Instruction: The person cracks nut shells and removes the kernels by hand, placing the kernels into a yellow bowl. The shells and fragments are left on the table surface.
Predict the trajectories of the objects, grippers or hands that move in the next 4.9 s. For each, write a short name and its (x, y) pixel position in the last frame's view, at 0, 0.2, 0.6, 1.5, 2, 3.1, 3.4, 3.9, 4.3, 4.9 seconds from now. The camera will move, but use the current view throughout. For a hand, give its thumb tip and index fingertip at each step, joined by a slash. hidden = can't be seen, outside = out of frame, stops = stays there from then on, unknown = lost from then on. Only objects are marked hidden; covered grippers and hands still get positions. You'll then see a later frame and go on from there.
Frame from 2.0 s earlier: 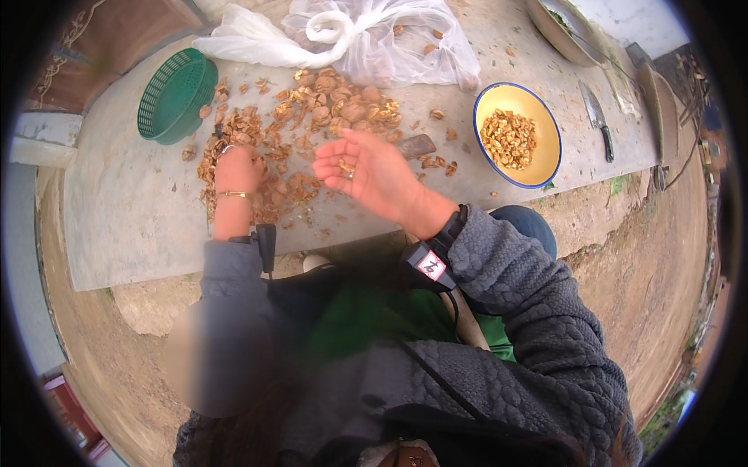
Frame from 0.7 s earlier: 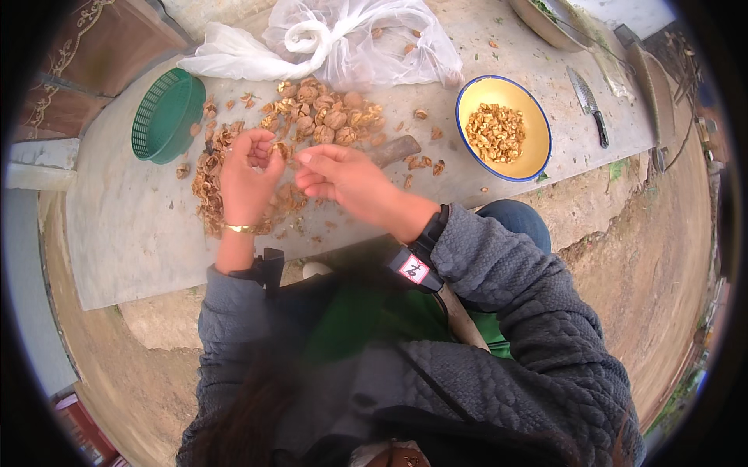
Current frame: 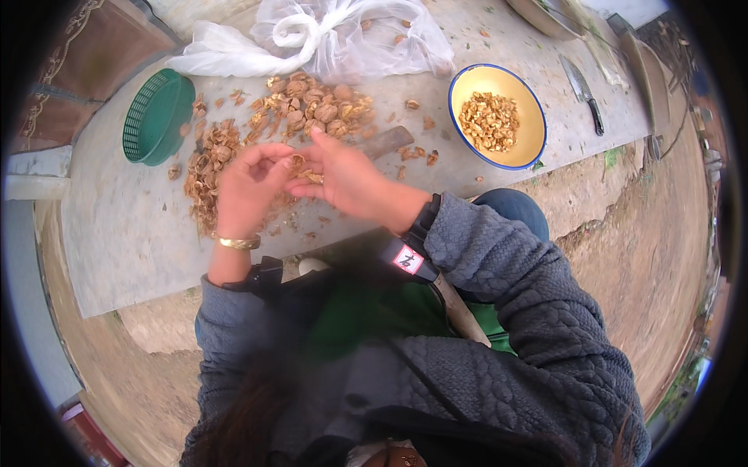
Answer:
wooden-handled hammer: (401, 232) (401, 232) (401, 232) (401, 232) (401, 232) (341, 193) (325, 191) (346, 189) (378, 236) (377, 228)
cracked walnut piece: (296, 162) (294, 160) (286, 152) (285, 165) (292, 166) (300, 163) (300, 167) (291, 157) (265, 159) (285, 167)
left hand: (284, 161)/(284, 150) (244, 144)/(246, 140) (286, 152)/(285, 138) (294, 179)/(275, 154) (290, 177)/(286, 148) (310, 172)/(284, 136) (311, 174)/(279, 137) (293, 161)/(272, 137) (260, 164)/(265, 149) (271, 160)/(288, 151)
right hand: (316, 126)/(288, 153) (322, 120)/(292, 149) (319, 122)/(298, 143) (333, 126)/(325, 122) (304, 154)/(296, 159) (349, 201)/(350, 163) (338, 205)/(340, 165) (356, 195)/(356, 168) (358, 193)/(361, 178) (295, 172)/(288, 158)

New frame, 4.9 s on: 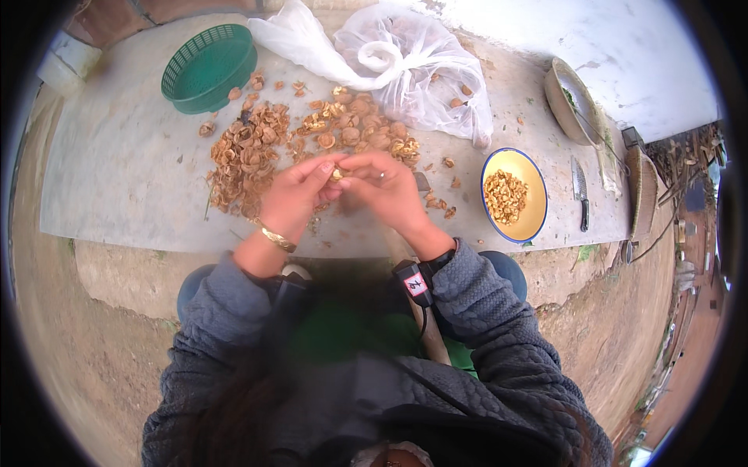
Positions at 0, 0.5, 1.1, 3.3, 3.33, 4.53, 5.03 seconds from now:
left hand: (326, 163)/(341, 160) (320, 159)/(335, 153) (325, 168)/(334, 162) (332, 164)/(334, 156) (330, 162)/(332, 155) (338, 175)/(347, 162) (336, 166)/(333, 179)
right hand: (345, 182)/(345, 167) (346, 181)/(349, 168) (336, 178)/(340, 175) (348, 171)/(347, 163) (347, 172)/(346, 164) (351, 168)/(346, 182) (338, 182)/(340, 200)

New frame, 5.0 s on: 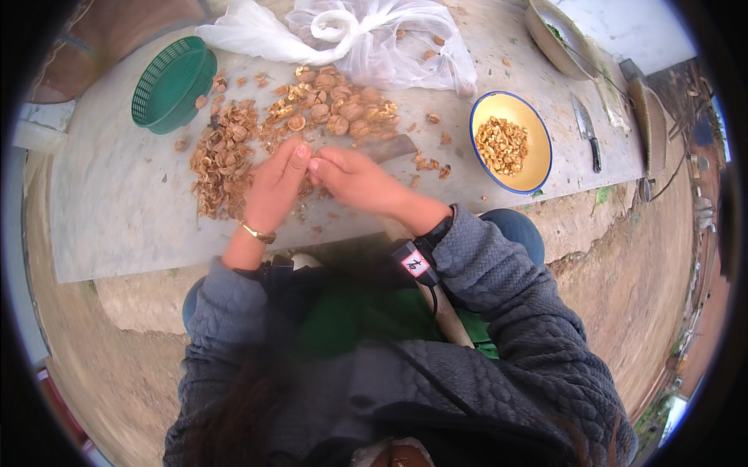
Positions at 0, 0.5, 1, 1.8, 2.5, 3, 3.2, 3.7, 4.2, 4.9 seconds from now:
cracked walnut piece: (310, 160) (300, 163) (298, 155) (310, 157) (309, 153) (327, 164) (327, 161) (332, 167) (332, 169) (335, 154)
left hand: (304, 149)/(307, 162) (290, 140)/(297, 170) (285, 139)/(287, 173) (299, 153)/(315, 169) (296, 142)/(306, 169) (315, 156)/(331, 167) (316, 161)/(333, 162) (326, 168)/(335, 182) (326, 173)/(338, 180) (315, 165)/(338, 163)
right hand: (310, 164)/(318, 182) (311, 166)/(321, 188) (305, 155)/(300, 141) (314, 143)/(316, 149) (515, 93)/(510, 97) (337, 178)/(321, 148) (339, 174)/(320, 148) (344, 180)/(321, 158) (345, 176)/(321, 157) (344, 161)/(325, 145)

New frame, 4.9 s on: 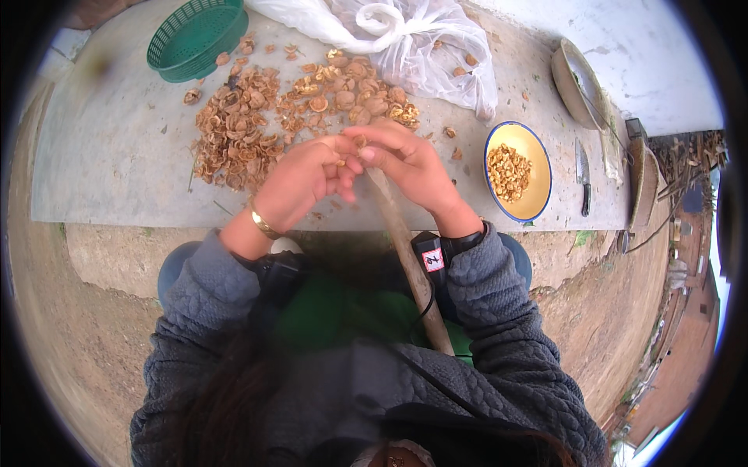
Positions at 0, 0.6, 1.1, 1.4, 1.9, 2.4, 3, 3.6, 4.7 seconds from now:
cracked walnut piece: (359, 144) (287, 137) hidden hidden hidden hidden hidden hidden hidden
cracked walnut piece: hidden hidden hidden hidden (283, 79) (273, 85) (319, 126) (324, 148) (336, 147)
left hand: (337, 149)/(359, 153) (274, 118)/(304, 116) (289, 86)/(292, 72) (302, 88)/(304, 72) (292, 84)/(295, 75) (293, 94)/(291, 78) (319, 139)/(313, 110) (310, 128)/(314, 126) (334, 160)/(328, 150)
right hand: (366, 152)/(351, 132) (325, 138)/(312, 132) (495, 121)/(492, 118) (501, 125)/(503, 120) (442, 127)/(442, 120) (371, 134)/(356, 143) (351, 130)/(330, 134) (335, 150)/(316, 145) (345, 150)/(328, 138)

